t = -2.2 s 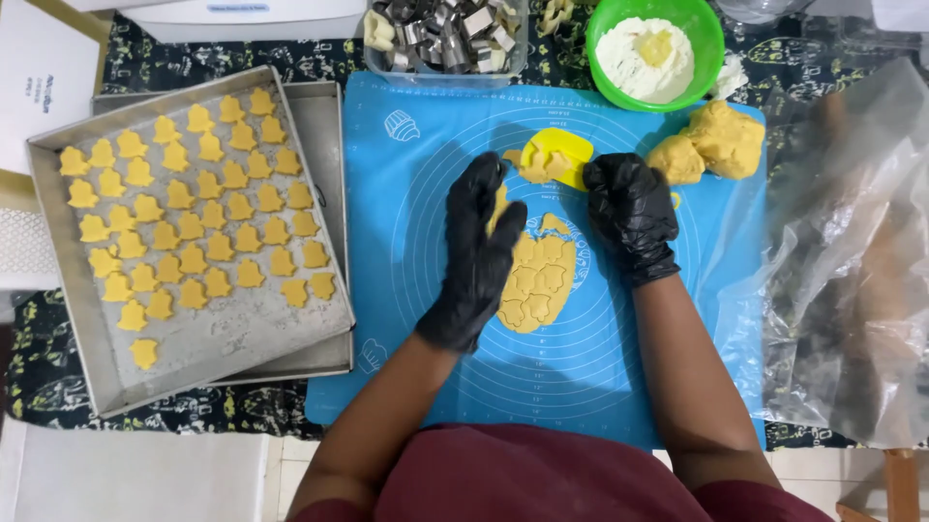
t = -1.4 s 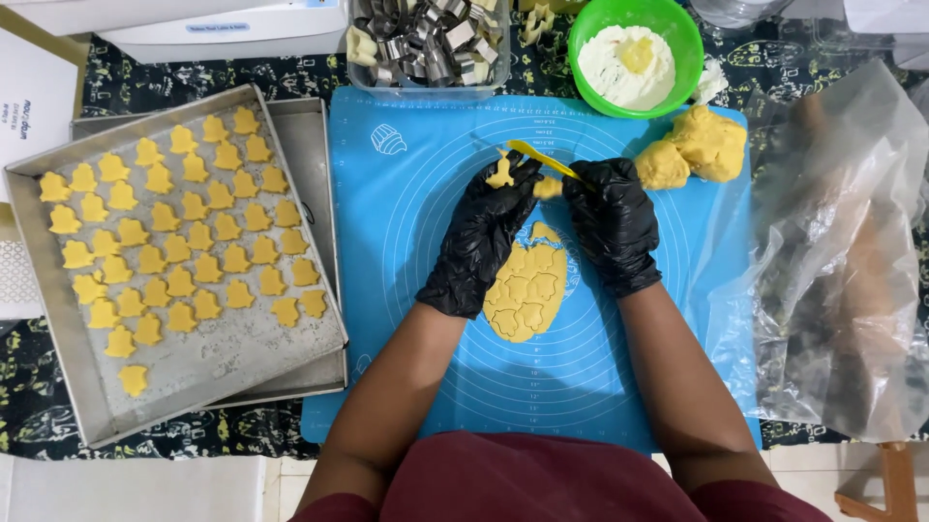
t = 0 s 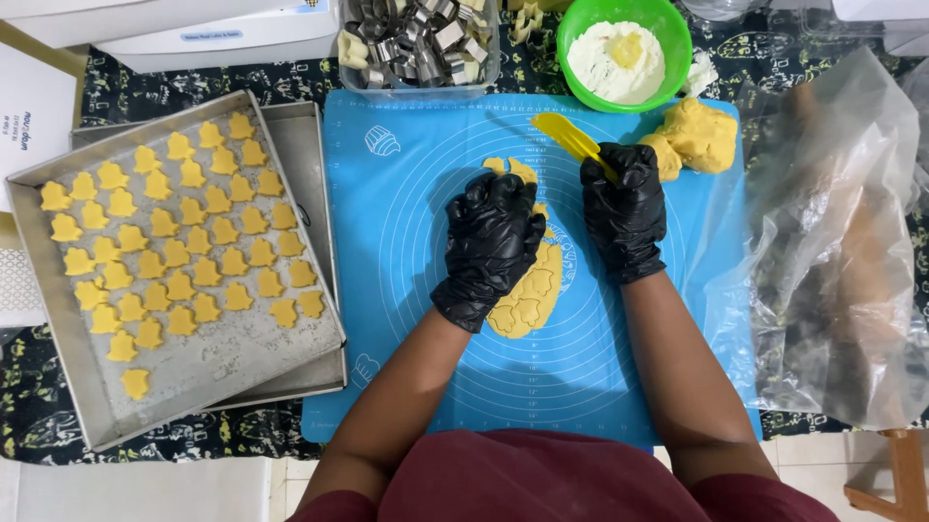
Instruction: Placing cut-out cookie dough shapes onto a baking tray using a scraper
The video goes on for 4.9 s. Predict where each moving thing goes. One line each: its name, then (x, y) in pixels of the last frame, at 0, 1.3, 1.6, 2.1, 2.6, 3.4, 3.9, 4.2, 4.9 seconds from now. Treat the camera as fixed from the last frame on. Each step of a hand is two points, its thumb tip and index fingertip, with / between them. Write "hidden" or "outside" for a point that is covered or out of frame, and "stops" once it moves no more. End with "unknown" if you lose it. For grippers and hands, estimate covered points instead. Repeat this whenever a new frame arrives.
yellow plastic scraper: (579, 145) (576, 144) (575, 145) (586, 158) (576, 172) (590, 170) (598, 167) (605, 159) (605, 159)
bell-shaped dough cookie: hidden (548, 222) (545, 209) (538, 197) (544, 203) (552, 211) (544, 209) (467, 234) (259, 328)
left hand: (531, 195)/(532, 177) (559, 230)/(548, 210) (555, 215)/(546, 196) (544, 206)/(539, 185) (546, 209)/(544, 189) (553, 217)/(548, 190) (553, 217)/(549, 194) (495, 245)/(478, 214) (281, 336)/(245, 310)
right hand: (591, 157)/(610, 150) (592, 154)/(608, 147) (590, 155)/(607, 148) (571, 183)/(581, 175) (548, 214)/(571, 181) (563, 207)/(566, 201) (573, 183)/(572, 188) (586, 178)/(581, 181) (583, 178)/(578, 183)

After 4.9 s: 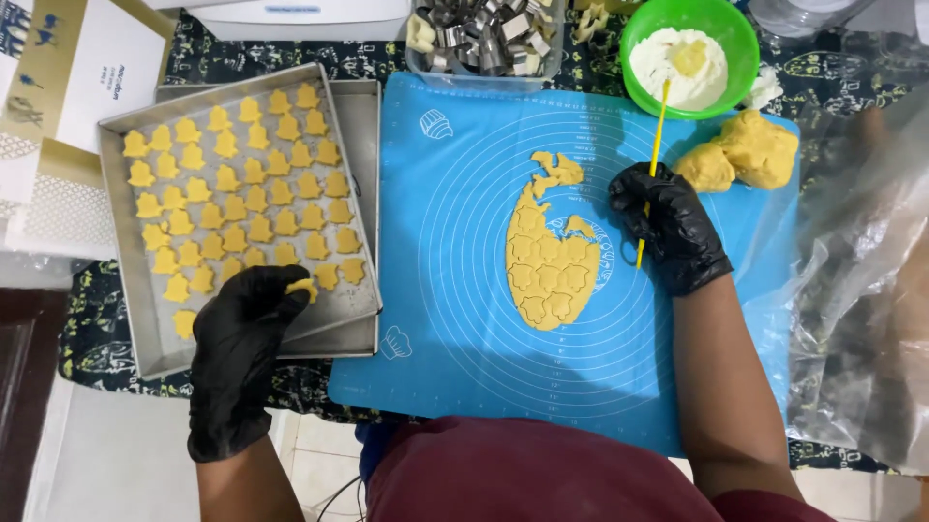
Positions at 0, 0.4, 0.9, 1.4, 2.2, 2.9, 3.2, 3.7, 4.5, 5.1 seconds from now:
yellow plastic scraper: (655, 162) (654, 162) (651, 165) (651, 164) (629, 166) (572, 206) (568, 220) (567, 212) (566, 197) (559, 198)
bell-shaped dough cookie: hidden hidden hidden hidden (527, 220) (527, 220) (527, 220) (527, 220) (524, 197) (520, 197)
left hand: (321, 297)/(292, 267) (308, 292)/(284, 274) (300, 273)/(277, 258) (314, 293)/(304, 261) (536, 262)/(513, 192) (494, 200)/(474, 148) (499, 202)/(475, 147) (502, 206)/(477, 144) (528, 208)/(495, 164) (527, 210)/(485, 163)
right hand: (630, 180)/(624, 184) (630, 179)/(623, 184) (627, 177)/(622, 185) (626, 175)/(619, 183) (644, 197)/(648, 175) (596, 238)/(606, 211) (606, 239)/(618, 213) (595, 220)/(612, 191) (597, 210)/(621, 178) (592, 210)/(623, 174)

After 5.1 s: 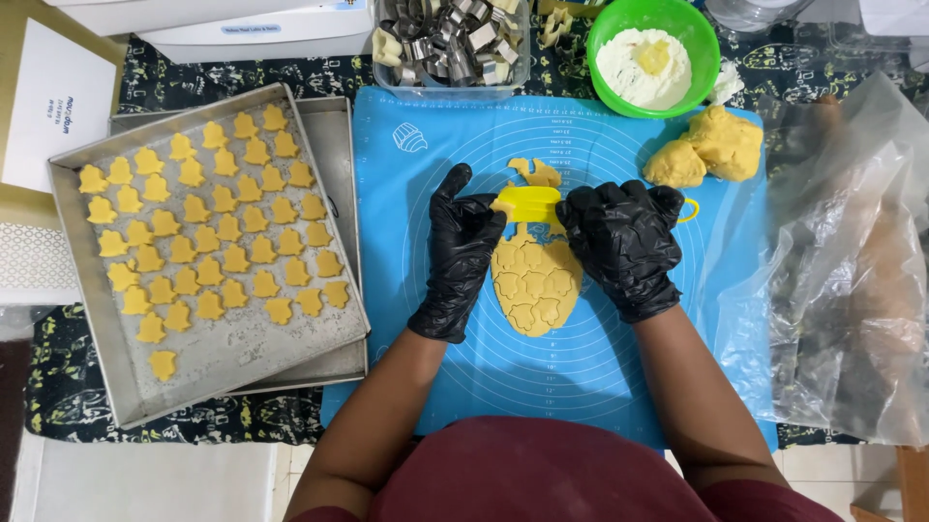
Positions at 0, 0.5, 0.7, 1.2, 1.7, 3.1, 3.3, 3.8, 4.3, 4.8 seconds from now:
yellow plastic scraper: (540, 204) (567, 176) (573, 171) (565, 172) (565, 176) (593, 207) (585, 219) (590, 245) (597, 246) (594, 231)
bell-shaped dough cookie: (502, 207) (507, 211) (507, 213) (268, 278) (244, 328) stops
bell-shaped dough cookie: hidden hidden hidden hidden hidden (562, 254) (562, 254) (562, 254) (562, 254) (563, 231)
left hand: (510, 220)/(464, 175) (510, 223)/(475, 177) (506, 229)/(467, 183) (290, 302)/(238, 264) (244, 335)/(210, 304) (532, 267)/(499, 208) (529, 257)/(520, 188) (527, 248)/(507, 189) (537, 251)/(516, 193) (555, 247)/(541, 219)
right hand: (574, 214)/(601, 177) (582, 202)/(614, 162) (581, 195)/(616, 155) (580, 203)/(600, 166) (591, 190)/(591, 184) (617, 218)/(626, 205) (619, 221)/(625, 216) (618, 251)/(621, 225) (626, 253)/(625, 223) (613, 237)/(623, 220)

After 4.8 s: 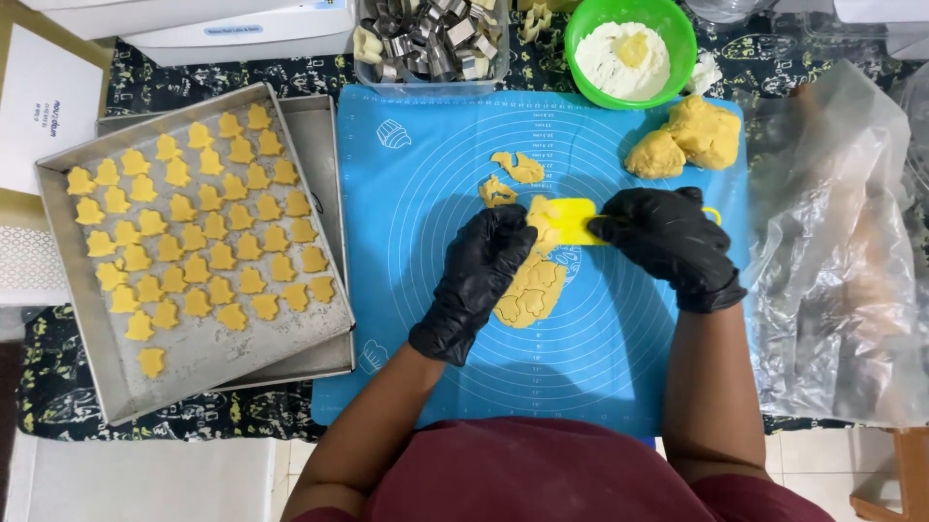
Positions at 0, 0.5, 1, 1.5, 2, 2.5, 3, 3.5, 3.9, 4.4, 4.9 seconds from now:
yellow plastic scraper: (576, 222) (560, 219) (573, 182) (588, 158) (573, 164) stops
bell-shaped dough cookie: (543, 222) (519, 221) (479, 235) (263, 294) (228, 319) (242, 329) (235, 325) (231, 328) (187, 338) (207, 333) (211, 333)
dough scrap: (541, 206) (527, 209) (528, 174) (535, 205) stops
left hand: (536, 237)/(522, 211) (520, 231)/(509, 212) (486, 241)/(470, 212) (271, 306)/(247, 280) (223, 328)/(206, 310) (240, 337)/(226, 319) (215, 344)/(218, 315) (218, 332)/(211, 319) (177, 347)/(167, 332) (199, 338)/(184, 327) (204, 330)/(172, 325)
right hand: (595, 227)/(604, 210) (576, 226)/(586, 211) (617, 190)/(626, 189) (607, 175)/(618, 170) (585, 178)/(593, 178) (579, 182)/(591, 177) stops

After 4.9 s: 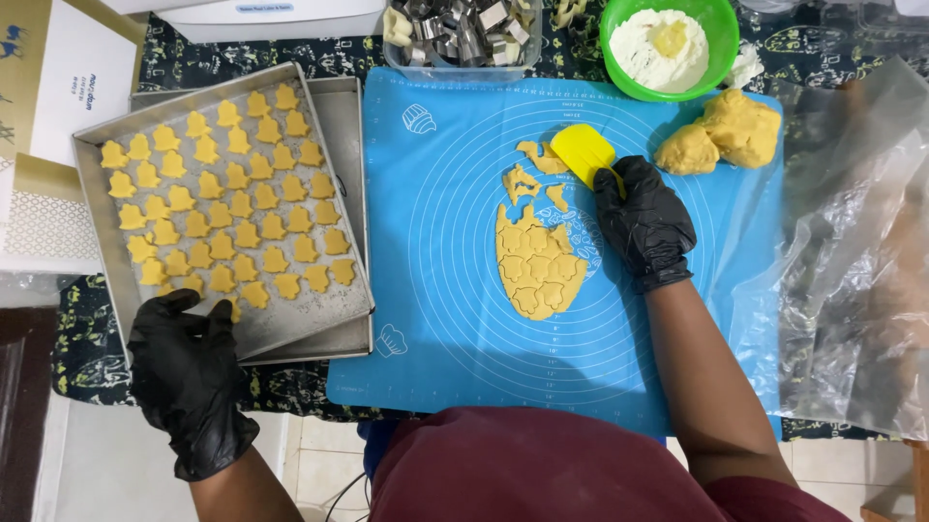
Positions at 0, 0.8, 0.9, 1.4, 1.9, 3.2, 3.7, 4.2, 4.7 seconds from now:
yellow plastic scraper: (589, 158) (600, 166) (599, 186) (555, 209) (611, 171) (572, 229) (577, 224) (576, 214) (551, 201)
bell-shaped dough cookie: hidden (532, 241) (532, 241) (532, 241) (532, 241) (532, 241) (532, 232) (541, 225) (512, 207)
left hand: (223, 305)/(193, 297) (515, 265)/(477, 197) (529, 240)/(489, 172) (497, 208)/(460, 156) (518, 216)/(464, 156) (519, 227)/(471, 152) (507, 204)/(486, 166) (515, 212)/(503, 189) (518, 214)/(485, 168)
right hand: (603, 176)/(618, 172) (612, 194)/(636, 159) (621, 199)/(633, 175) (538, 247)/(573, 197) (605, 199)/(627, 165) (605, 243)/(601, 213) (611, 230)/(611, 200) (599, 220)/(605, 191) (566, 220)/(575, 195)

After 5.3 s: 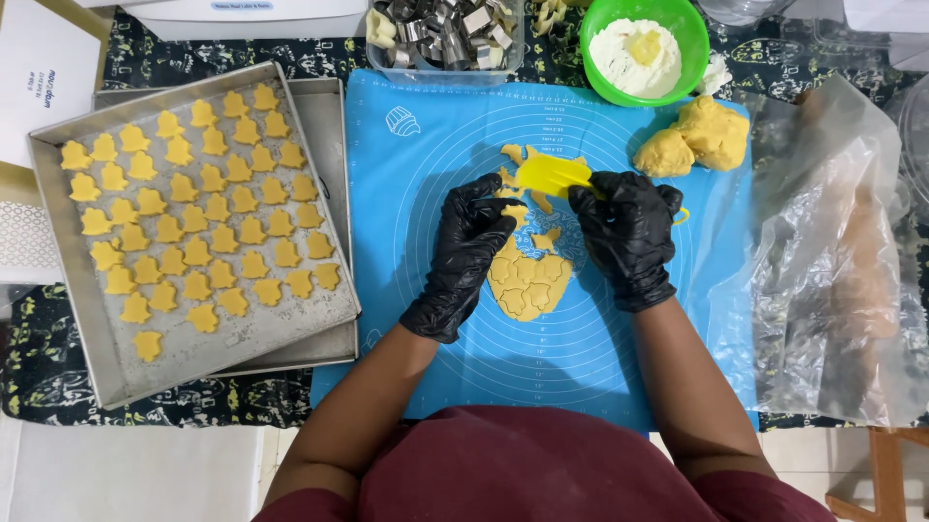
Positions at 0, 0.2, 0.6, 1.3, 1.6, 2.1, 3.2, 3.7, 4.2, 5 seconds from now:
bell-shaped dough cookie: (514, 213) (513, 211) (512, 211) (359, 281) (127, 319) (166, 329) (174, 327) (174, 327) (174, 327) hidden
left hand: (519, 222)/(496, 174) (511, 220)/(487, 174) (509, 224)/(486, 178) (341, 270)/(365, 265) (136, 335)/(102, 309) (156, 335)/(140, 317) (117, 352)/(89, 321) (150, 358)/(109, 327) (150, 355)/(113, 325) (191, 287)/(130, 261)

